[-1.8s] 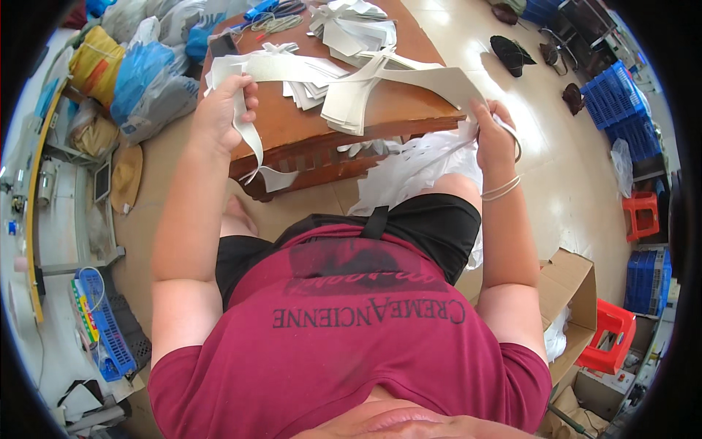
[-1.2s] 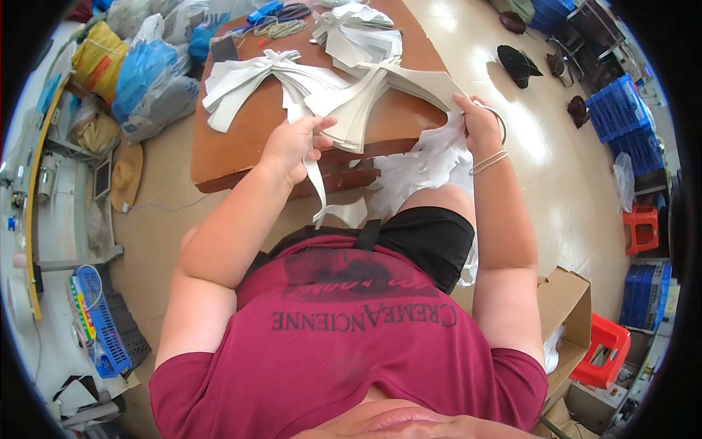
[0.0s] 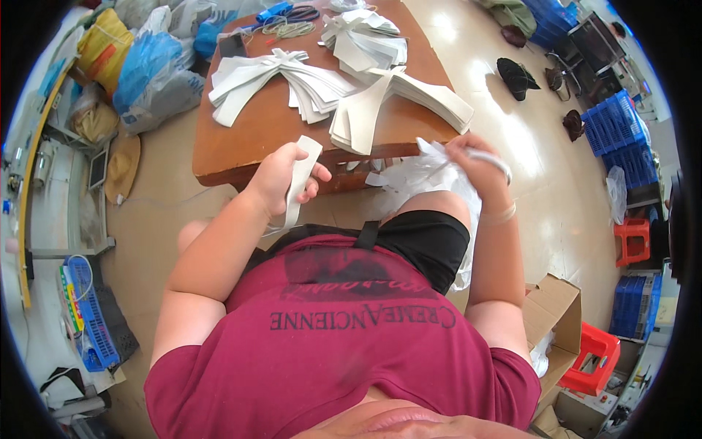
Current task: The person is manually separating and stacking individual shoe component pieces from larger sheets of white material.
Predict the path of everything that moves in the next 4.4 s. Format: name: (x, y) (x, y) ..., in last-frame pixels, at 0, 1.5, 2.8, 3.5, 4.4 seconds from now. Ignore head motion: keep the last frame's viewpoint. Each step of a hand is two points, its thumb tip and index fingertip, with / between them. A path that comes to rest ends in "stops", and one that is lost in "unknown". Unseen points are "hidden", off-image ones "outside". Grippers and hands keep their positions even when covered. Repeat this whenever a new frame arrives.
cream Y-shaped shoe piece: (296, 189) (349, 230) (338, 219) (333, 213) (327, 206)
bunch of white backing paper: (417, 178) (352, 242) (345, 242) (339, 235) (341, 233)
white-handled scissors: (477, 160) (392, 248) (379, 266) (372, 259) (384, 251)
left hand: (304, 152)/(320, 157) (331, 230)/(349, 220) (330, 209)/(338, 201) (325, 196)/(341, 190) (321, 175)/(332, 179)
right hand: (447, 149)/(451, 149) (364, 222)/(357, 210) (355, 222)/(346, 208) (350, 213)/(342, 199) (348, 209)/(345, 199)

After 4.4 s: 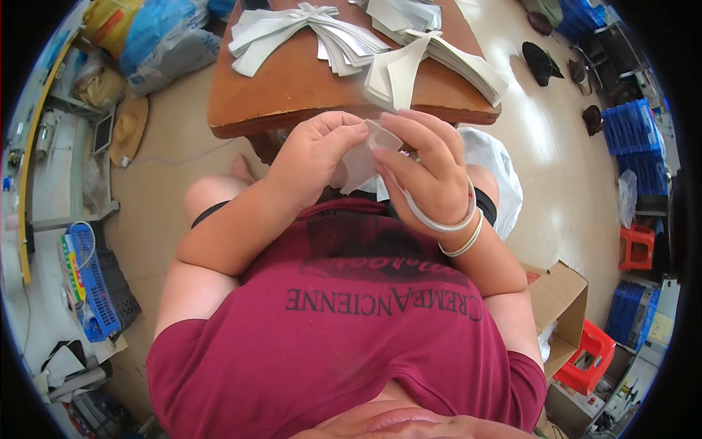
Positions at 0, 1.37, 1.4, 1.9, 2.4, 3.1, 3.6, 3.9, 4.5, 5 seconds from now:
cream Y-shaped shoe piece: (364, 159) (406, 196) (411, 192) (433, 164) (464, 38) (432, 35) (427, 41) (423, 40) (427, 39) (430, 37)
bunch of white backing paper: (380, 189) (440, 236) (445, 237) (473, 205) (466, 159) (458, 139) (452, 141) (442, 142) (408, 155) (392, 152)
white-handled scissors: (426, 212) (515, 218) (522, 220) (574, 226) (574, 147) (525, 106) (517, 105) (484, 119) (449, 126) (427, 112)
left hand: (358, 126)/(369, 131) (390, 197)/(385, 185) (378, 200)/(379, 196) (369, 180)/(374, 177) (420, 40)/(416, 45) (402, 37)/(395, 41) (393, 54)/(386, 51) (388, 47)/(383, 49) stops
right hand: (388, 163)/(388, 152) (451, 209)/(480, 221) (462, 210)/(490, 223) (550, 199)/(563, 222) (551, 110)/(550, 121) (496, 79)/(507, 92) (495, 84)/(495, 88) (446, 103)/(456, 115) (409, 111)/(422, 125) (382, 87)/(391, 99)

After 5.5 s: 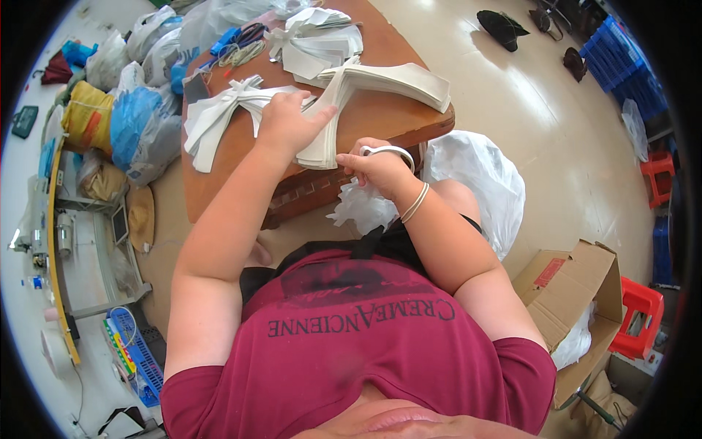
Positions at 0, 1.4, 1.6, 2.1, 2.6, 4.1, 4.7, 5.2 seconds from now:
bunch of white backing paper: (362, 206) (392, 189) (391, 187) (381, 187) (360, 190) hidden hidden hidden
white-handled scissors: (384, 153) (343, 198) (343, 198) (336, 203) (323, 211) (324, 216) (328, 207) (319, 211)
small bundle of white shoe pieces: (238, 93) hidden hidden hidden (229, 98) (263, 93) (157, 128) (155, 215)
left hand: (329, 109)/(305, 94) (391, 100)/(402, 63) (393, 100)/(400, 68) (327, 77)/(325, 57) (213, 108)/(215, 102) (256, 95)/(261, 87) (144, 113)/(145, 107) (139, 178)/(137, 160)
right hand: (338, 157)/(354, 163) (326, 224)/(330, 217) (324, 223)/(327, 215) (316, 231)/(322, 222) (306, 239)/(308, 232) (311, 223)/(315, 215) (302, 230)/(311, 228) (294, 235)/(301, 227)

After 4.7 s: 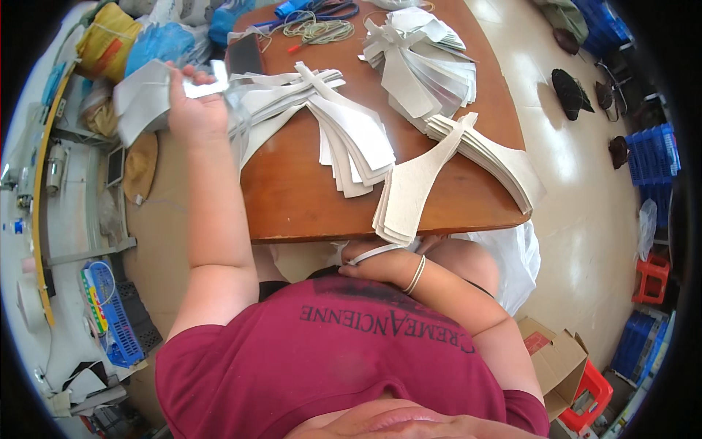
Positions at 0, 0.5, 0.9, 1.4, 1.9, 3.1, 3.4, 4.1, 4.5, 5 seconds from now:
bunch of white backing paper: hidden hidden (344, 309) (359, 327) (368, 321) (361, 312) (370, 313) (360, 313) (359, 309) (360, 307)
white-handled scissors: (373, 252) (368, 262) (392, 285) (394, 305) (401, 296) (398, 301) (401, 295) (398, 308) (399, 301) (402, 301)
small bundle of white shoe pieces: (186, 93) (169, 243) (344, 260) (345, 289) (337, 300) (340, 272) (344, 276) (347, 270) (339, 265) (332, 264)
left hand: (173, 74)/(176, 64) (158, 198)/(154, 158) (322, 261)/(313, 240) (353, 306)/(348, 267) (326, 309)/(356, 279) (346, 278)/(355, 263) (337, 286)/(353, 258) (342, 263)/(360, 260) (349, 266)/(356, 256) (348, 265)/(351, 253)
right hand: (341, 272)/(347, 266) (335, 280)/(342, 270) (323, 298)/(333, 246) (340, 312)/(335, 285) (348, 303)/(352, 282) (364, 280)/(363, 282) (370, 279)/(365, 279) stops

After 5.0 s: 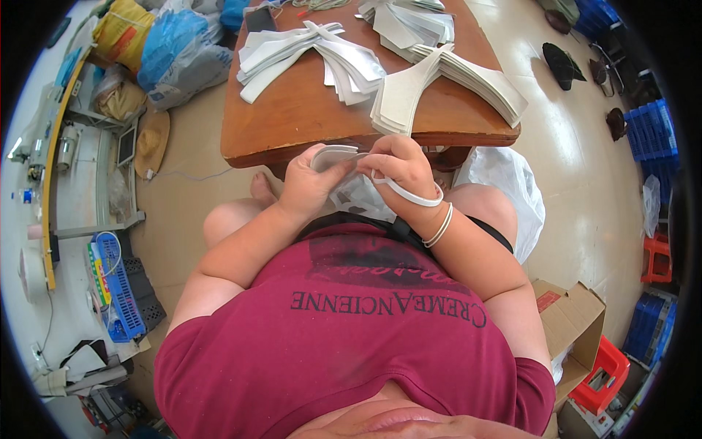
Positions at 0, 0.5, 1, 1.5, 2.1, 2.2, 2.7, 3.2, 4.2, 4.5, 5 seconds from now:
bunch of white backing paper: (362, 199) (362, 199) (362, 204) (353, 209) (396, 219) (401, 220) (396, 210) (391, 203) (376, 196) (380, 188) (385, 199)
white-handled scissors: (403, 191) (404, 193) (407, 202) (402, 207) (438, 224) (439, 230) (429, 211) (419, 206) (412, 203) (426, 206) (437, 242)
small bundle of white shoe pieces: (333, 158) (336, 172) (338, 188) (327, 189) (347, 180) (348, 186) (339, 180) (312, 190) (334, 163) (343, 155) (350, 152)
left hand: (349, 163)/(351, 153) (348, 180)/(355, 170) (336, 192)/(355, 183) (338, 197)/(347, 194) (357, 190)/(364, 182) (353, 188)/(366, 173) (346, 183)/(347, 179) (320, 199)/(319, 193) (344, 171)/(347, 167) (355, 163)/(357, 161) (359, 155)/(363, 152)
right hand: (370, 170)/(366, 163) (373, 173)/(367, 165) (375, 181)/(361, 168) (365, 190)/(354, 177) (416, 206)/(415, 202) (420, 210)/(419, 206) (410, 196)/(411, 191) (396, 191)/(400, 185) (390, 183)/(390, 176) (409, 181)/(407, 174) (426, 220)/(426, 209)

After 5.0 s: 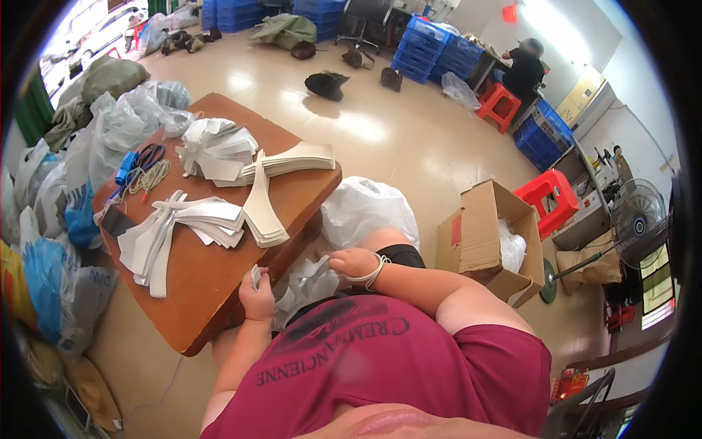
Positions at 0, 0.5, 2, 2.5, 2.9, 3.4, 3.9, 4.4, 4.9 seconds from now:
bunch of white backing paper: (305, 285) (322, 286) (320, 302) (322, 308) (317, 302) (308, 305) (318, 294) (334, 316) (365, 287)
white-handled scissors: (360, 274) (350, 274) (331, 276) (342, 286) (346, 282) (354, 301) (346, 268) (372, 267) (416, 212)
small bundle of white shoe pieces: (257, 278) (242, 291) (282, 293) (279, 291) (270, 289) (231, 303) (162, 423) (294, 304) (239, 319)
cream Y-shaped shoe piece: hidden hidden hidden hidden hidden (261, 295) (165, 374) (319, 306) (318, 273)
left hand: (264, 274)/(265, 270) (246, 277)/(245, 273) (289, 285)/(289, 287) (285, 282)/(283, 281) (279, 283)/(277, 278) (232, 288)/(227, 287) unknown
right hand: (340, 271)/(334, 265) (329, 271)/(326, 266) (307, 280)/(304, 276) (309, 281)/(299, 272) (310, 279)/(300, 276) (326, 313)/(325, 309) (335, 294)/(329, 285) (342, 304)/(352, 283) (373, 233)/(396, 226)

